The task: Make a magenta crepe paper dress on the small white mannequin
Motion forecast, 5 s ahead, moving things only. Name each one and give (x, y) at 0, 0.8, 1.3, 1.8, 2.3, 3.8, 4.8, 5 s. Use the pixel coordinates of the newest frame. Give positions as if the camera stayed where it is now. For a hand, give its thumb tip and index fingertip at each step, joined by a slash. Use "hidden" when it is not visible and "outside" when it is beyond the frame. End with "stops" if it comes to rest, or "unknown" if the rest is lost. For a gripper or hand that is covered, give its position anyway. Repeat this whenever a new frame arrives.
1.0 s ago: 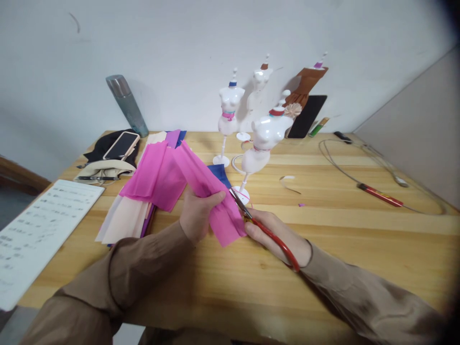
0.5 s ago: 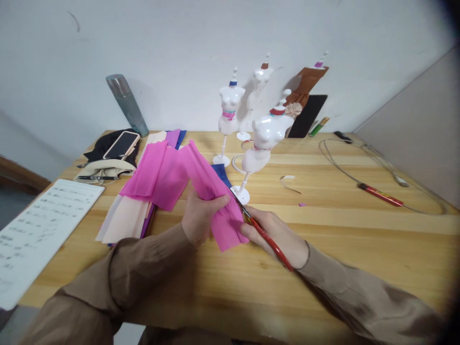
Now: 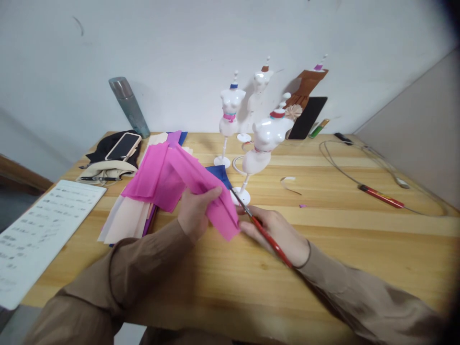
red and yellow handled scissors: (257, 224) (243, 235) stops
magenta crepe paper strip: (206, 188) (222, 191) (230, 179) (248, 176) (248, 168) (260, 179) (255, 177) (252, 180)
left hand: (227, 186)/(217, 184) (218, 175)/(213, 174) (198, 161)/(193, 162) (198, 162)/(200, 152) (205, 163)/(210, 157) (211, 167)/(209, 179) (206, 169)/(206, 157) (204, 168)/(208, 166)
right hand: (237, 225)/(240, 224) (253, 202)/(255, 205) (272, 183)/(274, 166) (305, 180)/(308, 184) (309, 173)/(310, 177) (304, 159)/(312, 160) (298, 166)/(301, 162) (293, 171)/(293, 158)

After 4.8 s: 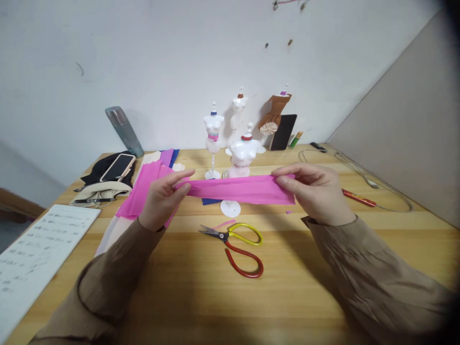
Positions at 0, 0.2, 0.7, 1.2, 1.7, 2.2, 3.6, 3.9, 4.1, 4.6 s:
magenta crepe paper strip: (237, 190) (236, 193) (239, 207) (235, 214) (241, 192) (248, 174) (238, 159) (238, 161) (239, 166) (229, 170)
left hand: (195, 185)/(194, 175) (193, 185)/(197, 182) (217, 219)/(215, 209) (213, 219)/(209, 225) (208, 203)/(203, 204) (201, 171)/(204, 172) (200, 160)/(199, 157) (193, 160)/(193, 160) (196, 160)/(192, 164) (197, 170)/(190, 182)
right hand: (272, 178)/(274, 175) (269, 182)/(267, 171) (263, 192)/(259, 185) (256, 208)/(248, 202) (273, 173)/(277, 179) unknown

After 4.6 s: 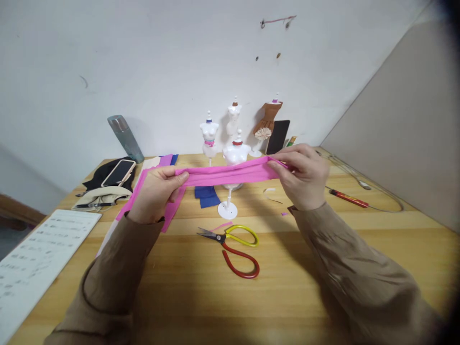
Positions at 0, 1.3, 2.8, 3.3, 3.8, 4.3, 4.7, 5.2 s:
magenta crepe paper strip: (224, 173) (223, 171) (222, 164) (224, 162) (229, 166) (235, 172) (240, 183) (239, 175)
white mannequin with red collar: (234, 168) (234, 168) (234, 168) (234, 168) (232, 175) (232, 179) (240, 185) (236, 180)
left hand: (194, 173)/(187, 185) (189, 173)/(190, 172) (200, 156)/(198, 150) (199, 156)/(196, 148) (214, 160)/(200, 143) (224, 167)/(204, 140) (227, 170)/(229, 175) (242, 181)/(241, 179)
right hand: (269, 159)/(269, 164) (267, 155)/(266, 161) (244, 155)/(245, 151) (250, 151)/(250, 156) (250, 153)/(250, 158) (246, 155)/(247, 160) (237, 162)/(246, 164) (249, 154)/(252, 161)

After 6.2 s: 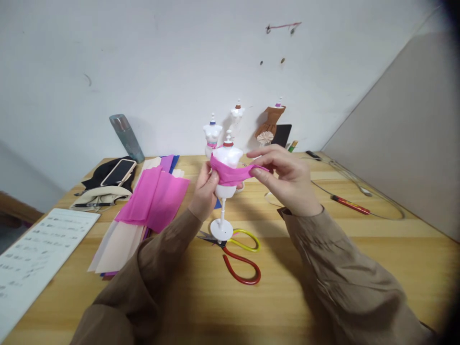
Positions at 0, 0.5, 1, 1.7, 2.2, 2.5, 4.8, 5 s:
red and yellow handled scissors: (232, 251) (232, 251) (232, 251) (232, 251) (232, 251) (232, 251) (240, 264) (251, 254)
magenta crepe paper strip: (233, 174) (240, 185) (241, 185) (239, 177) (228, 172) (227, 167) (209, 180) (213, 192)
white mannequin with red collar: (226, 182) (232, 190) (232, 191) (229, 186) (215, 186) (210, 186) (191, 184) (196, 194)
left hand: (219, 166)/(222, 164) (230, 170)/(238, 179) (229, 170)/(234, 169) (242, 182)/(229, 164) (203, 170)/(224, 185) (195, 173)/(215, 193) (197, 168)/(199, 175) (203, 181)/(203, 189)
right hand: (250, 170)/(251, 173) (251, 178)/(256, 181) (253, 178)/(257, 180) (257, 169)/(259, 173) (258, 163)/(255, 167) (253, 167)/(254, 167) (242, 265)/(224, 260) unknown

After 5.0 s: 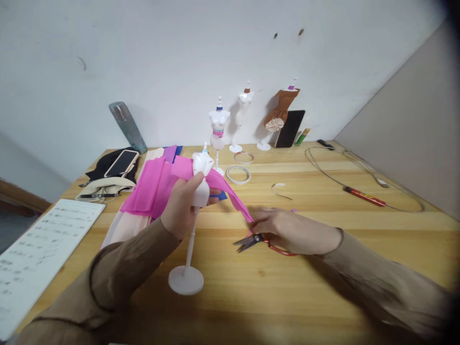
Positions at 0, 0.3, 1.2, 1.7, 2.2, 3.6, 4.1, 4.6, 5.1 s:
red and yellow handled scissors: (258, 245) (276, 231) (284, 229) stops
magenta crepe paper strip: (219, 183) (229, 190) (254, 232) (260, 238) (269, 243) (256, 206) (250, 179) (243, 177) (244, 177)
white mannequin with red collar: (201, 185) (211, 192) (240, 219) (243, 227) (245, 237) (245, 213) (241, 191) (235, 189) (236, 189)
left hand: (208, 171)/(209, 180) (220, 180)/(216, 187) (260, 227)/(265, 205) (264, 229)/(269, 222) (269, 241)/(269, 227) (261, 217)/(252, 187) (258, 193)/(238, 157) (250, 188)/(231, 156) (249, 188)/(232, 156)

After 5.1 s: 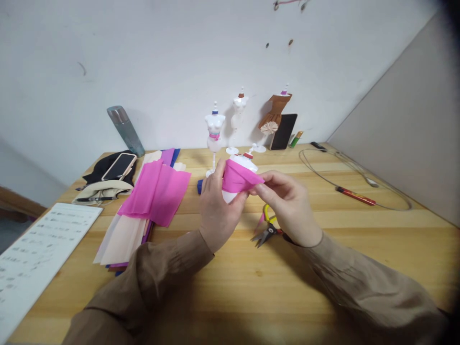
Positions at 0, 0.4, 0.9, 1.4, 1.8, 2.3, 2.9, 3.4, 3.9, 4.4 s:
magenta crepe paper strip: (239, 178) (240, 180) (241, 182) (253, 189) (253, 186) (254, 189) (258, 188) (261, 194) (261, 195) (248, 183)
white mannequin with red collar: (231, 190) (232, 192) (232, 193) (222, 189) (225, 190) (226, 192) (229, 195) (234, 200) (234, 198) (226, 191)
left hand: (244, 189)/(227, 158) (249, 192)/(232, 161) (252, 193)/(230, 162) (221, 177)/(232, 186) (208, 166)/(241, 196) (209, 167)/(241, 198) (225, 177)/(237, 210) (233, 185)/(239, 223) (232, 187)/(242, 221) (228, 189)/(237, 210)
right hand: (252, 184)/(254, 188) (253, 183)/(258, 187) (252, 185)/(257, 188) (262, 175)/(245, 173) (256, 190)/(252, 182) (261, 178)/(263, 180) (262, 178)/(268, 180) (260, 181)/(263, 184) (264, 177)/(263, 171) (253, 201)/(244, 190)

